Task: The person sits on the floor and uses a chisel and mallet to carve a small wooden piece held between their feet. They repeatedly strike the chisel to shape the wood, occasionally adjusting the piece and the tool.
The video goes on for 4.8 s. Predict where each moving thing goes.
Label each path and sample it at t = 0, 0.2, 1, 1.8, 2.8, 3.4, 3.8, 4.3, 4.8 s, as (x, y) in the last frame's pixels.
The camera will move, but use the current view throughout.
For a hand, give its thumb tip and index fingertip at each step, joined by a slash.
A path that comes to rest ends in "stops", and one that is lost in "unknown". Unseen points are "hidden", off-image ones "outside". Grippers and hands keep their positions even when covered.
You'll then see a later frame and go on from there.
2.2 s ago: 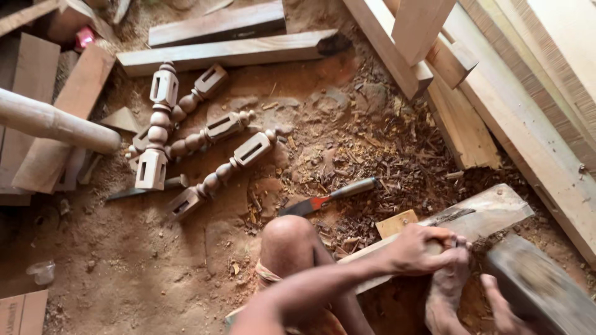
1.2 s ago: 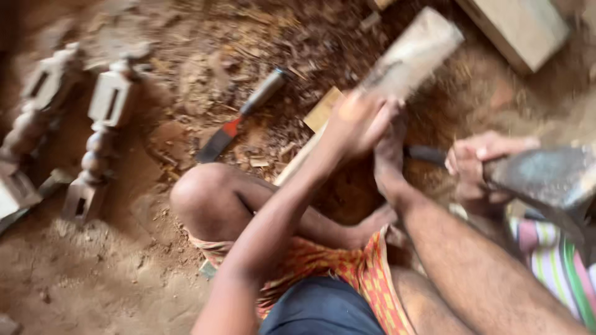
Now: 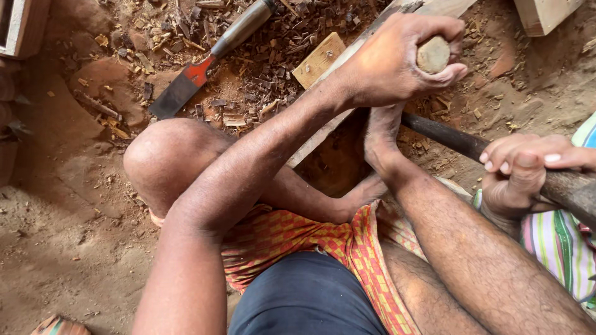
narrow chisel with pale wooden handle: (428, 58) (428, 54) (435, 68) (411, 71) (337, 129) (360, 75) (371, 43) (377, 55) (419, 47)
iron adze with dark wooden handle: (531, 174) (531, 175) (565, 151) (469, 96) (519, 185) (473, 187) (480, 179) (492, 184) (532, 179)
left hand: (463, 73)/(441, 57) (460, 70)/(441, 53) (455, 87)/(446, 68) (425, 88)/(444, 66) (374, 146)/(352, 130) (381, 76)/(365, 83) (405, 38)/(380, 42) (416, 88)/(391, 69) (461, 66)/(430, 49)
right hand: (372, 84)/(378, 67) (370, 82)/(376, 67) (367, 84)/(372, 73) (425, 91)/(431, 82) (385, 70)/(385, 70) (369, 62)/(368, 60) (380, 58)/(374, 57) (375, 62)/(376, 59) (381, 66)/(382, 59)

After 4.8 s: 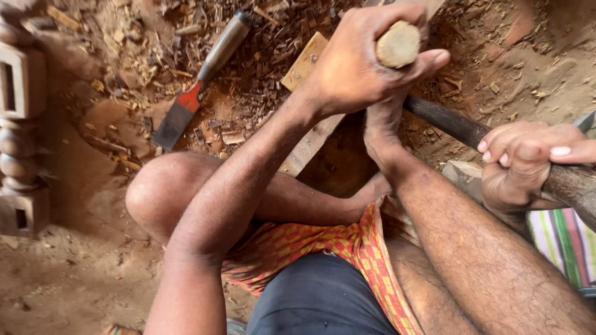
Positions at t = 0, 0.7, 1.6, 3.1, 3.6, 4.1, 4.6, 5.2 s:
narrow chisel with pale wooden handle: (395, 48) (412, 51) (432, 47) (393, 51) (380, 37) (381, 54) (384, 31) (370, 74)
iron adze with dark wooden handle: (540, 167) (551, 136) outside (469, 78) (499, 74) (505, 103) (510, 114) (528, 169)
left hand: (442, 63)/(408, 48) (453, 68)/(419, 48) (435, 70)/(445, 50) (428, 70)/(418, 52) (421, 20)/(393, 52) (438, 39)/(417, 37) (444, 30)/(411, 25) (416, 92)/(388, 82)
right hand: (365, 65)/(368, 55) (360, 81)/(365, 67) (363, 85)/(365, 72) (435, 58)/(444, 50) (487, 43)/(501, 42) (503, 85)/(506, 89) (378, 63)/(379, 68) (383, 67)/(376, 52)

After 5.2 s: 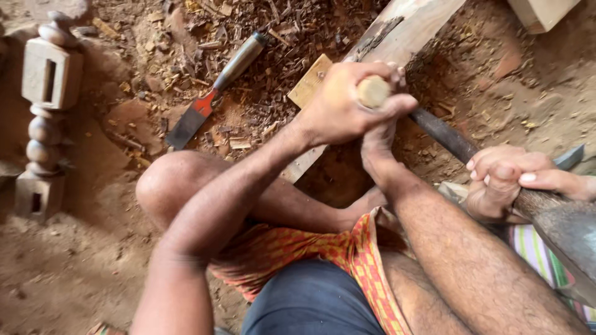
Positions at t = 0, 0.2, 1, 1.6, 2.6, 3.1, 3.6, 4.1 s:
narrow chisel with pale wooden handle: (372, 92) (392, 74) (418, 61) (435, 50) (425, 65) (385, 86) (372, 81) (358, 76)
iron adze with dark wooden handle: (526, 195) (538, 193) (532, 191) (545, 182) (560, 165) (568, 156) (402, 119) (468, 131)
left hand: (414, 110)/(389, 101) (425, 101)/(399, 82) (454, 79)/(441, 51) (465, 76)/(458, 42) (450, 85)/(451, 47) (401, 110)/(402, 89) (373, 102)/(380, 73) (366, 70)/(357, 69)
right hand: (387, 90)/(381, 77) (386, 94)/(385, 82) (377, 89)/(375, 77) (376, 90)/(373, 77) (370, 84)/(368, 71) (385, 103)/(381, 89) (425, 96)/(422, 87) (426, 90)/(422, 82)

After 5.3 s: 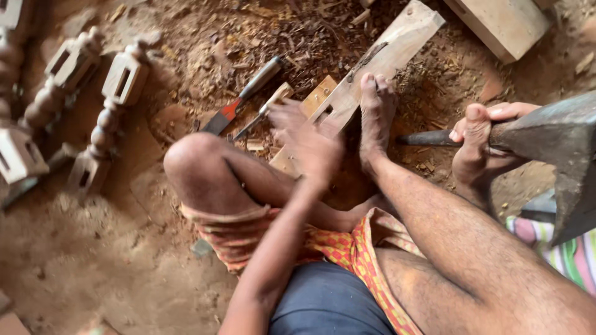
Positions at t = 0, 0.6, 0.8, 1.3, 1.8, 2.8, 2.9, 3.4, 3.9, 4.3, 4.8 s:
iron adze with dark wooden handle: (512, 136) (551, 144) (554, 153) (532, 138) (492, 136) (530, 143) (548, 143) (562, 157) (576, 185) (557, 178) (545, 181)
left hand: (343, 124)/(302, 106) (343, 144)/(306, 122) (361, 160)/(325, 129) (298, 214)/(289, 186) (245, 203)/(227, 197) (310, 149)/(266, 105) (330, 149)/(298, 93) (316, 140)/(313, 99) (322, 139)/(319, 105) (340, 151)/(321, 106) (344, 123)/(332, 111)
right hand: (473, 110)/(492, 116) (443, 96)/(459, 103) (404, 110)/(429, 111) (416, 99)/(436, 101) (372, 90)/(385, 90) (375, 91)/(390, 94) (426, 96)/(444, 102) (529, 125)/(550, 131) (555, 148)/(581, 152) (528, 152)/(555, 152) (532, 160)/(554, 158)

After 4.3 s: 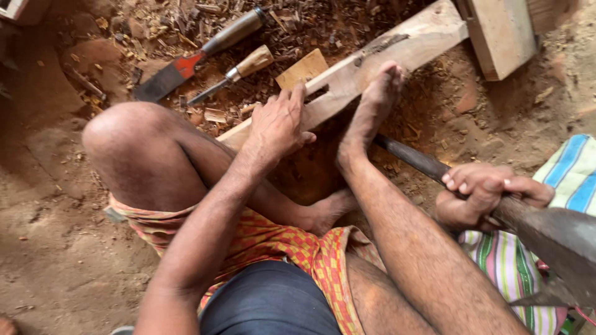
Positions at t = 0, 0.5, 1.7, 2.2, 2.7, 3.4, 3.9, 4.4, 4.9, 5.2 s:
narrow chisel with pale wooden handle: (232, 75) (232, 75) (358, 22) (331, 6) outside (251, 96) (344, 32) outside (327, 22) (326, 28)
iron adze with dark wooden handle: (510, 210) (499, 210) (472, 154) (451, 163) (466, 203) (463, 144) (478, 199) (485, 209) (503, 212) (507, 211)
left hand: (310, 139)/(299, 85) (319, 108)/(307, 92) (365, 21)/outside outside outside (310, 124)/(293, 95) (368, 62)/(343, 49) outside outside/(364, 9) (362, 1)/(363, 15)
right hand: (494, 182)/(514, 185) (494, 189)/(510, 190) (453, 126)/(461, 136) (438, 103)/(442, 97) (376, 89)/(372, 88) (449, 126)/(459, 133) (371, 76)/(374, 68) (376, 76)/(372, 80) (378, 81)/(378, 76) (376, 87)/(381, 72)

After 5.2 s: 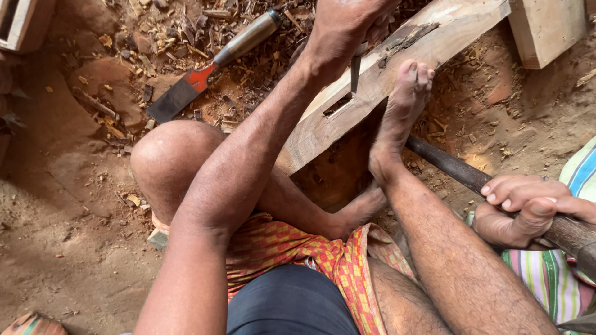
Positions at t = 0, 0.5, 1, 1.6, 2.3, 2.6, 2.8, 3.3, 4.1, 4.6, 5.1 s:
narrow chisel with pale wooden handle: (358, 45) (358, 49) (419, 39) (400, 80) (407, 75) (410, 73) (403, 73) (386, 73) (419, 15) (335, 55) (321, 42)
iron adze with dark wooden handle: (549, 221) (556, 223) (548, 199) (472, 124) (449, 126) outside (450, 113) (489, 138) (482, 134) (497, 175) (506, 192)
left hand: outside/(392, 9) (398, 4)/(389, 20) (460, 52)/(436, 47) (443, 93)/(442, 71) (421, 86)/(433, 63) (433, 97)/(434, 76) (428, 97)/(435, 70) (425, 77)/(417, 71) (467, 2)/(426, 32) (385, 62)/(360, 62) outside
right hand: (401, 83)/(406, 65) (409, 78)/(421, 66) (548, 184)/(536, 173) (483, 127)/(478, 143) (468, 110)/(472, 120) outside (515, 110)/(525, 117) (476, 104)/(488, 110) (449, 118)/(465, 117) (395, 62)/(397, 65) (401, 63)/(409, 53)

